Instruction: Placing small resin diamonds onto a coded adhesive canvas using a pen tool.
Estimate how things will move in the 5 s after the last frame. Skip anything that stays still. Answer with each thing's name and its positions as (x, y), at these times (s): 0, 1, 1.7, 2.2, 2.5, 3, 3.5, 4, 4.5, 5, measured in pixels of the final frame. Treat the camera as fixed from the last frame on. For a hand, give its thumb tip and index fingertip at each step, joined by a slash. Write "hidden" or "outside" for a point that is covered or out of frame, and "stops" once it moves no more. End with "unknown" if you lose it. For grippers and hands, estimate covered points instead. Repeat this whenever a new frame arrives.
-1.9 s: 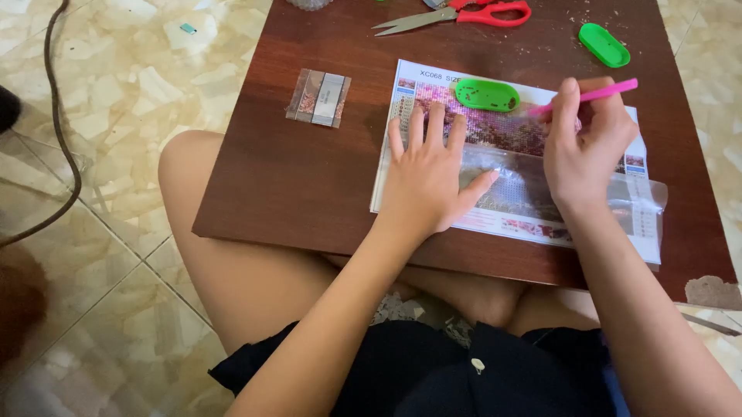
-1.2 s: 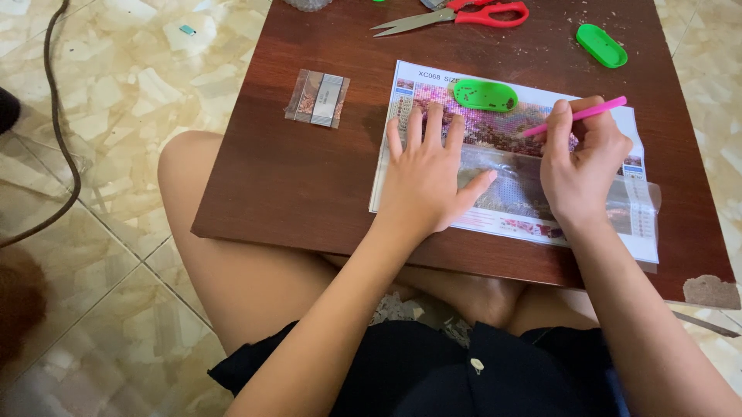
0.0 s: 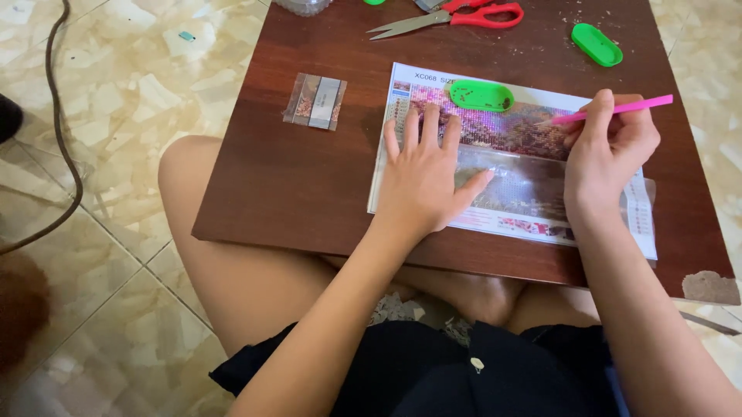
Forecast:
pink diamond painting pen: (610, 110) (560, 77) (581, 105) (564, 119) (559, 120) (560, 113) (579, 139) (537, 143) (535, 155) (531, 154)
left hand: (491, 171)/(455, 119) (491, 172)/(453, 118) (490, 172)/(453, 117) (489, 172)/(453, 118) (490, 171)/(453, 118) (489, 170)/(453, 119) (490, 170)/(454, 118) (493, 173)/(457, 121) (502, 177)/(467, 116) (501, 176)/(472, 117)
right hand: (607, 88)/(592, 116) (554, 60)/(545, 82) (574, 86)/(562, 107) (556, 102)/(547, 123) (551, 106)/(545, 123) (545, 101)/(541, 120) (563, 117)/(542, 130) (523, 140)/(514, 137) (514, 145)/(512, 140) (502, 155)/(512, 152)

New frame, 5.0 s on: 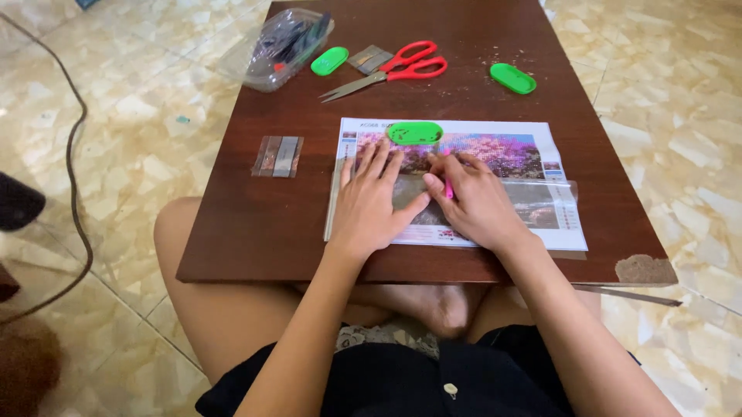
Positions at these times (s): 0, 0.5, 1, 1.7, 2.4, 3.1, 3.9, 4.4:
left hand: (428, 197)/(400, 153) (427, 195)/(402, 156) (424, 195)/(409, 154) (422, 192)/(406, 156) (413, 185)/(410, 163) (415, 189)/(396, 155) stops

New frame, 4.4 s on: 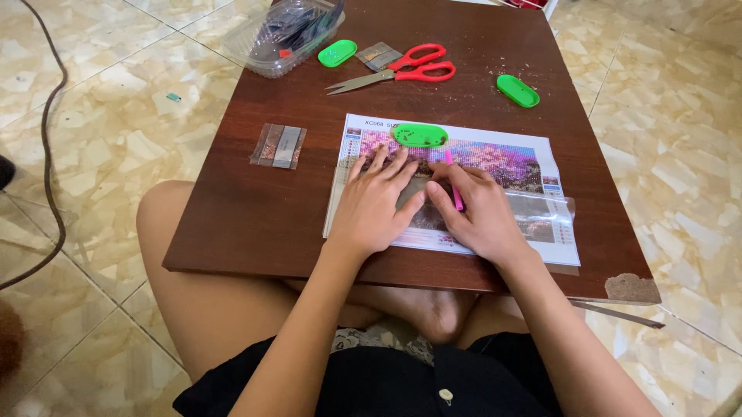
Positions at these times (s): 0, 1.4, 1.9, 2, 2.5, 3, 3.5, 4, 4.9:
left hand: (425, 193)/(417, 164) (425, 189)/(424, 148) (424, 189)/(419, 150) (424, 191)/(419, 158) (425, 191)/(424, 155) (426, 199)/(430, 172) (430, 198)/(420, 151) (433, 196)/(411, 146) (433, 194)/(420, 145)

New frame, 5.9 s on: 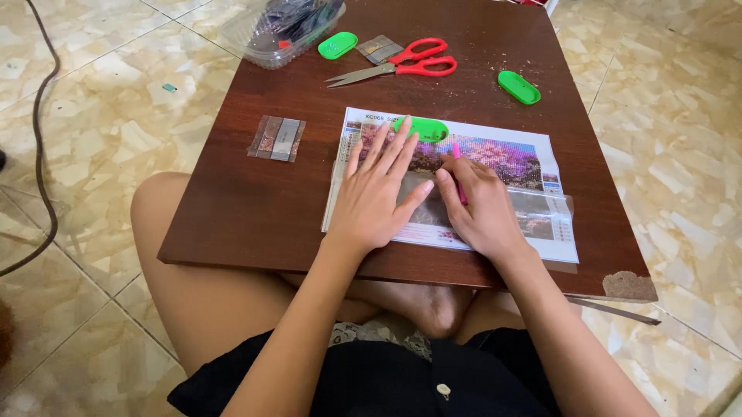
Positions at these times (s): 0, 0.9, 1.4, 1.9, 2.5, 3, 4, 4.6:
left hand: (430, 185)/(417, 137) (432, 184)/(407, 141) (431, 192)/(409, 152) (432, 187)/(407, 142) (429, 194)/(410, 153) (431, 189)/(417, 145) (431, 193)/(420, 159) (431, 193)/(420, 159)

